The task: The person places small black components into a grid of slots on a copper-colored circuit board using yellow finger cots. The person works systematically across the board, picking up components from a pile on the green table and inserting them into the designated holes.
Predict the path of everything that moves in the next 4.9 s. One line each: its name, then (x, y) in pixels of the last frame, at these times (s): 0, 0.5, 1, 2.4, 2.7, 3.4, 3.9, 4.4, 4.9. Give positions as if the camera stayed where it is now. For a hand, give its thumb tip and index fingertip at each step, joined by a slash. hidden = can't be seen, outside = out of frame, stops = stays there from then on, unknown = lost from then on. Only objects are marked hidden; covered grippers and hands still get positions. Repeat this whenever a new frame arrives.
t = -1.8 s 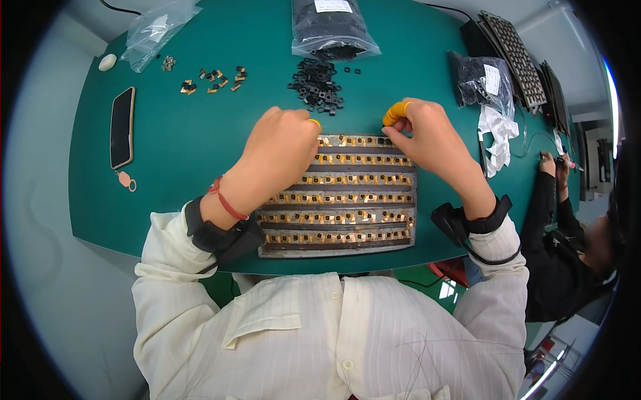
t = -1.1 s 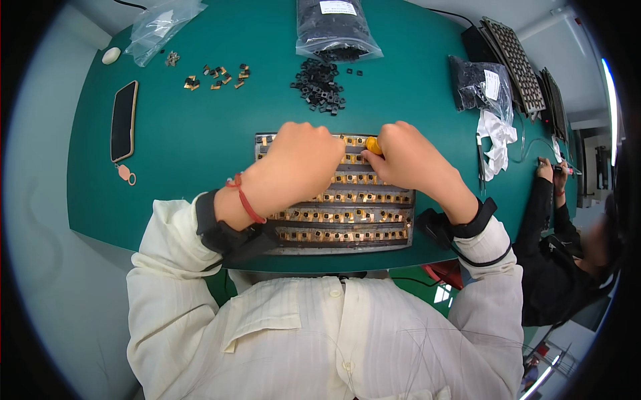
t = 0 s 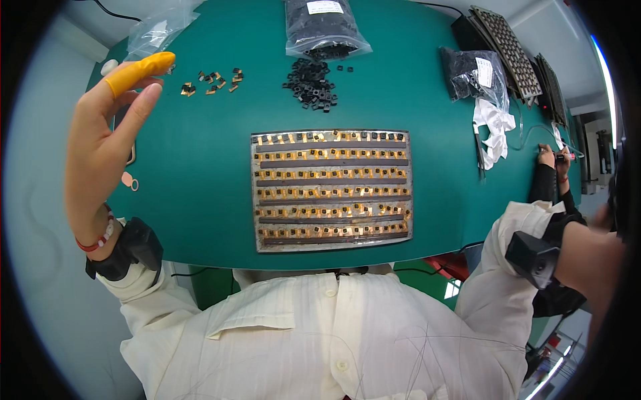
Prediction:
small black square component: hidden hidden hidden hidden hidden (326, 112) (340, 118) (338, 116) (362, 121)
left hand: (151, 92)/(156, 67) (206, 132)/(215, 104) (321, 388)/(366, 278) (282, 116)/(274, 102) (311, 114)/(294, 104) (284, 115)/(280, 105) (300, 112)/(291, 105) (293, 113)/(287, 108) (315, 142)/(309, 137)
right hand: (553, 136)/(554, 78) (522, 122)/(521, 75) (528, 129)/(527, 83) unknown

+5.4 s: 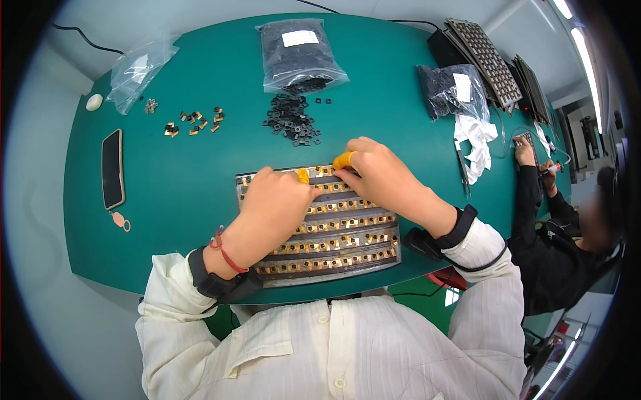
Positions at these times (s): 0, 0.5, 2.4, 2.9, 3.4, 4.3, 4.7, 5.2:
small black square component: hidden hidden (343, 158) (326, 172) hidden hidden hidden hidden
left hand: (314, 193)/(293, 198) (314, 187)/(292, 191) (318, 175)/(312, 171) (309, 175)/(305, 178) (312, 185)/(302, 187) (301, 149)/(291, 143) (276, 154)/(272, 142) (290, 155)/(279, 150)
right hand: (339, 174)/(349, 170) (338, 187)/(355, 190) (348, 161)/(357, 157) (330, 175)/(337, 172) (337, 190)/(341, 188) (330, 151)/(333, 144) (312, 151)/(313, 141) (314, 152)/(316, 147)

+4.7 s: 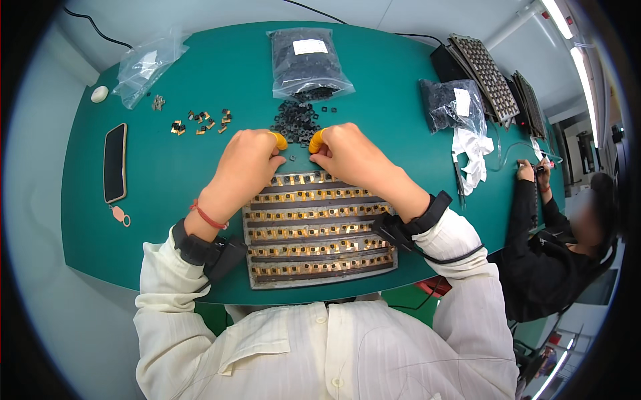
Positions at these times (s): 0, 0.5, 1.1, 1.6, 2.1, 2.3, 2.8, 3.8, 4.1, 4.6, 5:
small black square component: (311, 155) (311, 155) (356, 149) (401, 191) (382, 190) (385, 198) hidden hidden hidden hidden hidden
small black square component: (292, 158) (294, 156) (243, 185) (250, 196) hidden hidden hidden hidden hidden hidden hidden
left hand: (280, 158)/(277, 147) (294, 160)/(283, 155) (242, 190)/(237, 183) (246, 202)/(240, 196) (259, 215)/(234, 223) (261, 208)/(236, 213) (245, 137)/(237, 128) outside outside outside outside
right hand: (315, 157)/(316, 147) (317, 159)/(320, 154) (361, 154)/(363, 145) (404, 195)/(407, 187) (387, 194)/(389, 186) (389, 202)/(405, 206) (389, 181)/(394, 172) (247, 301)/(245, 230) (209, 242)/(217, 221) (215, 217)/(223, 233) (249, 197)/(242, 207)

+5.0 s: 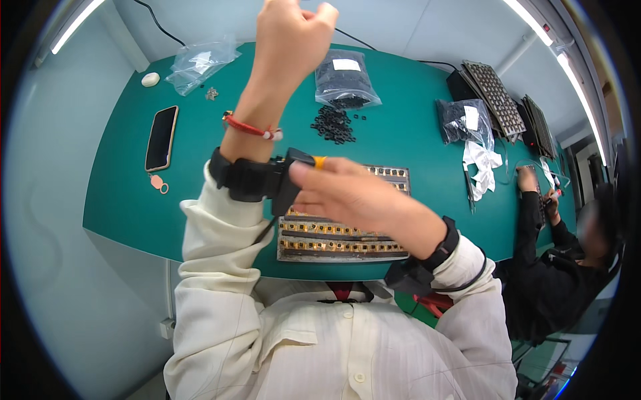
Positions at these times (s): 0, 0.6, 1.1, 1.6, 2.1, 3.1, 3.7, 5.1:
left hand: (330, 15)/outside (350, 140)/(345, 132) (448, 241)/(442, 197) (442, 248)/(444, 218) (430, 249)/(424, 220) (307, 151)/(309, 143) (307, 152)/(305, 145) (295, 155)/(290, 150)
right hand: (301, 153)/(287, 172) (426, 86)/(423, 75) (367, 102)/(364, 98) (336, 100)/(320, 100) (382, 104)/(376, 92) (387, 151)/(386, 145) (349, 161)/(354, 159) (354, 160)/(355, 155)

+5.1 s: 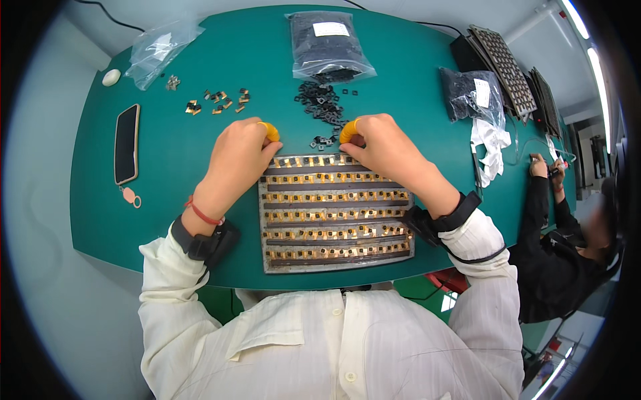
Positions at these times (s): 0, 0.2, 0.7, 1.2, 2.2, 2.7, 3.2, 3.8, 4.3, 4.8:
small black square component: (340, 144) (341, 143) (410, 167) (392, 175) hidden hidden hidden hidden hidden hidden
small black square component: hidden hidden hidden hidden hidden (329, 139) (331, 141) (399, 171) (383, 181) hidden
left hand: (276, 143)/(270, 137) (274, 147)/(268, 140) (277, 181)/(271, 175) (283, 197)/(249, 205) (300, 140)/(295, 134) (297, 139)/(288, 135) (284, 147)/(280, 140) (291, 189)/(274, 188) (295, 191)/(267, 192) (304, 143)/(298, 134)
right hand: (347, 146)/(348, 139) (347, 146)/(349, 138) (413, 172)/(414, 165) (397, 182)/(402, 177) (342, 153)/(348, 145) (336, 142)/(338, 135) (337, 142)/(338, 135) (402, 174)/(404, 165) (384, 188)/(398, 189) (381, 169)/(392, 163)

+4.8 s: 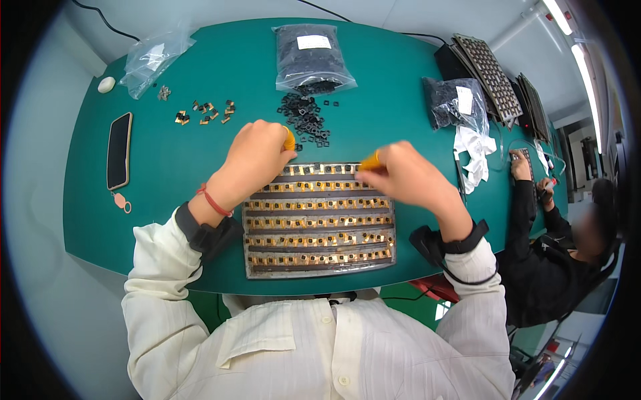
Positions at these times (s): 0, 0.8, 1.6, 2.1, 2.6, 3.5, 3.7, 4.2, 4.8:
small black square component: hidden (334, 149) (339, 145) (364, 186) (355, 193) hidden hidden hidden hidden
small black square component: hidden hidden hidden hidden hidden (326, 147) (331, 145) (328, 145) (358, 181)
small black square component: hidden hidden hidden hidden hidden (290, 147) (291, 145) (287, 149) (293, 188)
left hand: (287, 152)/(282, 144) (262, 154)/(257, 150) (279, 189)/(273, 184) (287, 203)/(257, 208) (283, 172)/(271, 162) (280, 147)/(273, 140) (290, 149)/(285, 140) (286, 151)/(279, 143) (292, 195)/(278, 195)
right hand: (361, 178)/(373, 172) (346, 144)/(347, 135) (344, 147)/(346, 140) (367, 188)/(369, 178) (352, 197)/(372, 202) (329, 148)/(335, 144) (338, 144)/(339, 139) (331, 147)/(335, 139) (361, 185)/(364, 176)

